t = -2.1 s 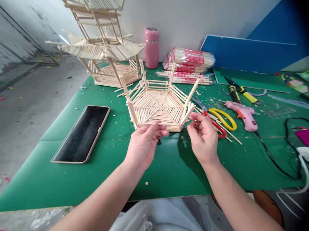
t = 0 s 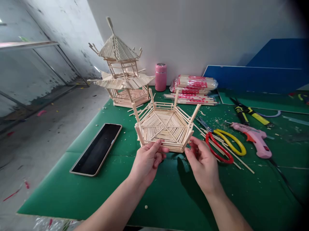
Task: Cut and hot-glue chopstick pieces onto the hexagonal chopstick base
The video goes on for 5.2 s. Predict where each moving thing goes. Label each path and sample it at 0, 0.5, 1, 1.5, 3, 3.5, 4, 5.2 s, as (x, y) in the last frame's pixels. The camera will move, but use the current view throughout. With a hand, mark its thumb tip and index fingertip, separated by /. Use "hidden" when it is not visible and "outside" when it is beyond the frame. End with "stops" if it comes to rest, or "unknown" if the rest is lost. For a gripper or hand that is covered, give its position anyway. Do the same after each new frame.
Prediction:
short chopstick piece: (166, 144) (166, 144) (165, 145) (165, 145) (178, 168) (188, 166) (169, 161) (163, 155)
pink hot glue gun: (253, 137) (253, 137) (253, 137) (253, 137) (253, 132) (294, 138) (252, 163) (228, 162)
left hand: (164, 139)/(166, 143) (164, 139)/(167, 145) (162, 139)/(166, 146) (160, 138)/(166, 145) (183, 176)/(185, 171) (192, 168)/(198, 168) (173, 163)/(178, 166) (163, 160)/(170, 163)
right hand: (187, 149)/(188, 138) (186, 149)/(185, 138) (185, 150)/(185, 141) (184, 150)/(184, 140) (253, 142)/(260, 136) (292, 147)/(276, 146) (245, 189)/(232, 178) (228, 189)/(217, 178)

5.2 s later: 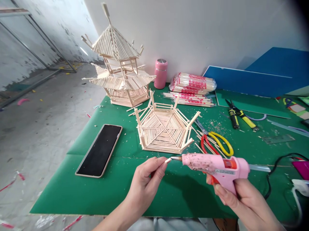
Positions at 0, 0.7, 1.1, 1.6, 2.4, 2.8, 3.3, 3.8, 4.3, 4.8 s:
short chopstick piece: (166, 162) (165, 162) (166, 163) (167, 159) (149, 148) (151, 149) (151, 149) (152, 150) (150, 150) (148, 150)
pink hot glue gun: (220, 168) (221, 168) (218, 167) (221, 168) (226, 168) (222, 168) (223, 169) (223, 168) (223, 169) (226, 170)
left hand: (166, 167)/(172, 169) (165, 167)/(171, 170) (166, 167)/(171, 168) (168, 162)/(172, 165) (139, 145)/(143, 144) (140, 145)/(144, 144) stops

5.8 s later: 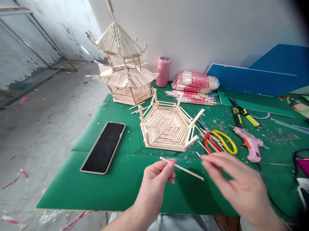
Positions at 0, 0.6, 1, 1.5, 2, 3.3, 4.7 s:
hexagonal chopstick base with posts: (168, 127) (168, 127) (168, 127) (166, 127) (170, 129) (173, 133) (174, 136)
short chopstick piece: (182, 168) (166, 158) (172, 160) (188, 145) (203, 140) (235, 106) (174, 113)
left hand: (174, 162)/(176, 176) (153, 166)/(153, 158) (140, 146)/(147, 136) (143, 141)/(150, 139) (143, 131)/(149, 132) (148, 134)/(153, 120) (149, 136)/(153, 122)
right hand: (208, 165)/(203, 159) (172, 161)/(167, 163) (175, 165)/(172, 165) (186, 157)/(183, 157) (199, 138)/(197, 137) (233, 102)/(229, 104) (180, 116)/(177, 122)

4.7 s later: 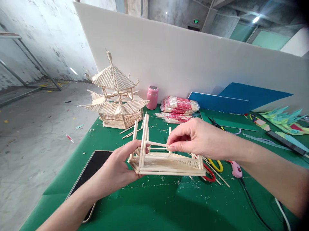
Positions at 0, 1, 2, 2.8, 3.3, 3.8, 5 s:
hexagonal chopstick base with posts: (168, 164) (167, 166) (169, 169) (167, 167) (167, 166) (167, 165) (168, 170)
short chopstick piece: (167, 146) (164, 150) (166, 155) (171, 159) (169, 158) (167, 160) (171, 162)
left hand: (144, 167)/(148, 152) (143, 170)/(150, 153) (144, 174)/(147, 165) (144, 172)/(148, 162) (141, 173)/(145, 155) (140, 171)/(144, 158) (143, 183)/(148, 162)
right hand: (171, 149)/(169, 153) (170, 152)/(170, 160) (174, 156)/(169, 164) (210, 132)/(204, 129) (197, 189)/(203, 149) (190, 188)/(203, 149) (190, 188)/(203, 154)

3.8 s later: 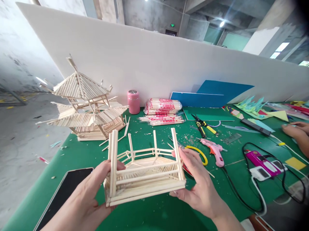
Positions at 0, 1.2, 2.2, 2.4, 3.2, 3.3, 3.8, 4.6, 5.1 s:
hexagonal chopstick base with posts: (144, 175) (147, 179) (145, 179) (146, 178) (130, 179) (128, 180) (123, 179) (137, 175) (144, 177)
short chopstick piece: (146, 168) (150, 170) (146, 171) (147, 171) (126, 168) (124, 168) (119, 166) (135, 163) (146, 164)
left hand: (117, 187)/(121, 171) (120, 201)/(123, 176) (137, 197)/(123, 165) (137, 198)/(124, 165) (116, 196)/(103, 157) (114, 196)/(102, 157) (106, 190)/(97, 153) (123, 195)/(109, 151) (130, 191)/(122, 160)
right hand: (171, 194)/(179, 150) (172, 193)/(180, 155) (169, 195)/(180, 155) (169, 195)/(180, 155) (151, 208)/(163, 150) (149, 210)/(161, 149) (141, 220)/(153, 147) (166, 189)/(166, 155) (171, 189)/(167, 159)

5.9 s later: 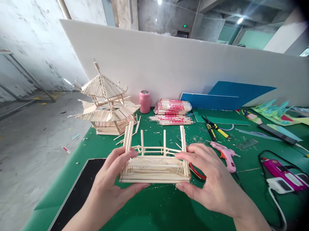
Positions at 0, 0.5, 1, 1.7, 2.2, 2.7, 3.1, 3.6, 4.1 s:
hexagonal chopstick base with posts: (154, 168) (155, 168) (155, 169) (155, 171) (155, 168) (152, 168) (145, 168) (137, 166) (139, 164)
short chopstick piece: (156, 157) (156, 157) (156, 158) (157, 159) (156, 157) (152, 157) (142, 157) (132, 155) (134, 154)
left hand: (144, 177)/(138, 154) (144, 177)/(138, 156) (145, 178)/(139, 155) (144, 179)/(140, 158) (141, 177)/(124, 144) (136, 175)/(126, 149) (122, 173)/(114, 148) (111, 171)/(103, 145) (116, 171)/(106, 144)
right hand: (179, 184)/(177, 159) (179, 183)/(177, 159) (179, 184)/(177, 159) (180, 181)/(179, 155) (179, 181)/(189, 141) (173, 187)/(181, 152) (165, 192)/(175, 152) (151, 198)/(169, 136) (156, 191)/(168, 142)

